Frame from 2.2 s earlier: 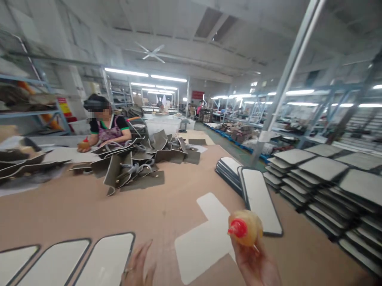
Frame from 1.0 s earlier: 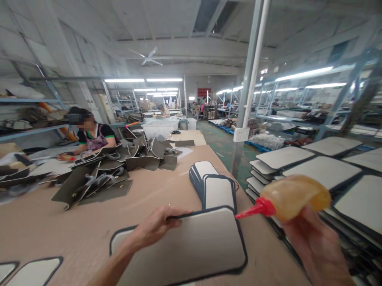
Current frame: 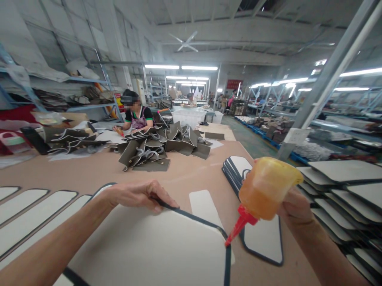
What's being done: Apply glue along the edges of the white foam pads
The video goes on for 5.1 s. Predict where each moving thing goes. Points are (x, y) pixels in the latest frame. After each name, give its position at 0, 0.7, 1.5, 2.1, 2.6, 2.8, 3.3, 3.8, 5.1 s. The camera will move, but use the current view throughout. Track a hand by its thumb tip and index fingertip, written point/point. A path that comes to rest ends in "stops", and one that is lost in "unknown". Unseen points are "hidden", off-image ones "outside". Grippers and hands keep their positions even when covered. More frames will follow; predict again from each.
glue squeeze bottle with red nozzle: (266, 190) (280, 199) (289, 211) (294, 216) (281, 211) (274, 210) (250, 208) (230, 209) (218, 214)
white foam pad with dark border: (149, 248) (146, 270) (158, 259) (159, 243) (160, 235) (156, 237) (145, 240) (126, 245) (140, 224)
left hand: (163, 214)/(179, 212) (157, 213)/(172, 208) (161, 207)/(174, 199) (159, 203)/(169, 191) (160, 205)/(166, 193) (158, 207)/(163, 194) (147, 207)/(153, 194) (140, 205)/(147, 196) (144, 189)/(143, 185)
right hand: (274, 185)/(262, 165) (288, 202)/(289, 186) (298, 212)/(296, 188) (298, 222)/(307, 207) (286, 213)/(291, 210) (277, 211)/(284, 208) (254, 212)/(259, 200) (232, 212)/(238, 200) (221, 219)/(226, 196)

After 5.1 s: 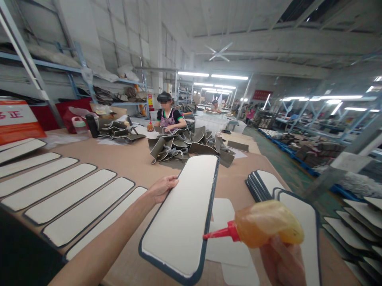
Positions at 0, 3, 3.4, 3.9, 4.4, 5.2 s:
glue squeeze bottle with red nozzle: (264, 224) (253, 216) (247, 225) (297, 206) (286, 191) (306, 207)
white foam pad with dark border: (184, 213) (230, 193) (214, 207) (186, 215) (188, 220) (192, 229)
left hand: (183, 183)/(182, 179) (210, 227)/(199, 207) (215, 191)/(215, 177) (192, 191)/(198, 184) unknown
right hand: (272, 229)/(271, 209) (268, 218)/(255, 209) (261, 224)/(247, 217) (310, 210)/(299, 202) (296, 192)/(289, 180) (323, 209)/(307, 189)

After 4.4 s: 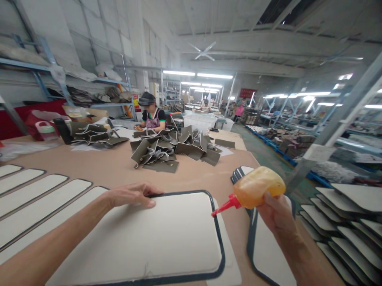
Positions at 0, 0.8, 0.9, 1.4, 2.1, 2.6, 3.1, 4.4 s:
glue squeeze bottle with red nozzle: (256, 188) (272, 204) (274, 206) (277, 205) (263, 209) (241, 209) (221, 212) (202, 233)
white foam pad with dark border: (155, 231) (154, 243) (154, 243) (152, 236) (156, 232) (149, 232) (139, 231) (135, 219)
right hand: (264, 190)/(259, 177) (285, 206)/(275, 184) (285, 207)/(275, 187) (286, 209)/(283, 189) (265, 211)/(270, 203) (241, 214)/(249, 202) (222, 215)/(229, 203) (202, 238)/(205, 226)

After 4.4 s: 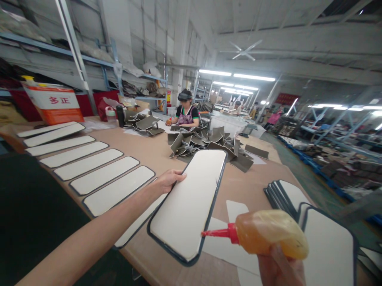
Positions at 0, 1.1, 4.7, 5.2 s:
glue squeeze bottle with red nozzle: (267, 233) hidden (297, 255) outside
white foam pad with dark border: (192, 201) (206, 230) (182, 209) (182, 209)
white foam pad with dark border: (325, 253) (325, 253) (325, 253) (352, 272)
left hand: (192, 177)/(192, 176) (210, 213)/(211, 190) (176, 211)/(180, 200) (319, 248)/(299, 225)

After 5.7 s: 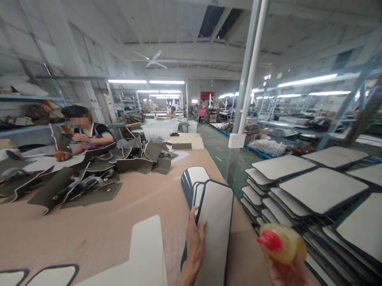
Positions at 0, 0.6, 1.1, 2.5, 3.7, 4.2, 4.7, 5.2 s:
glue squeeze bottle with red nozzle: (282, 244) (211, 208) (156, 236) (202, 228) (189, 249) (194, 246) (195, 241) (188, 239)
left hand: (201, 219)/(197, 207) outside outside outside outside/(55, 280) (30, 280)/(67, 257) (42, 273)/(72, 251) (40, 282)/(69, 257)
right hand: (291, 244)/(283, 237) (217, 212)/(210, 176) (156, 231)/(158, 208) (203, 237)/(209, 202) (187, 261)/(195, 214) (193, 257)/(204, 219) (194, 248)/(210, 218) (187, 244)/(198, 228)

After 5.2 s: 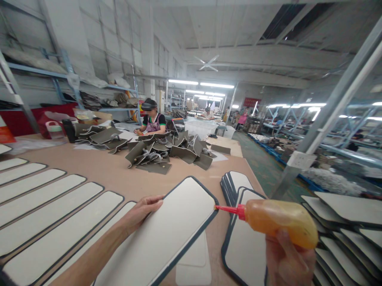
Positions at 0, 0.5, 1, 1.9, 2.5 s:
glue squeeze bottle with red nozzle: (277, 221) (267, 221) (243, 215) (211, 217) (204, 224)
white foam pad with dark border: (158, 237) (158, 238) (149, 241) (125, 243) (133, 229)
left hand: (166, 203)/(171, 198) (162, 205)/(167, 200) (152, 205)/(157, 205) (135, 197)/(134, 199) (139, 185)/(135, 188)
right hand: (279, 223)/(287, 217) (266, 223)/(279, 217) (246, 218)/(252, 213) (213, 219)/(219, 204) (205, 226)/(213, 212)

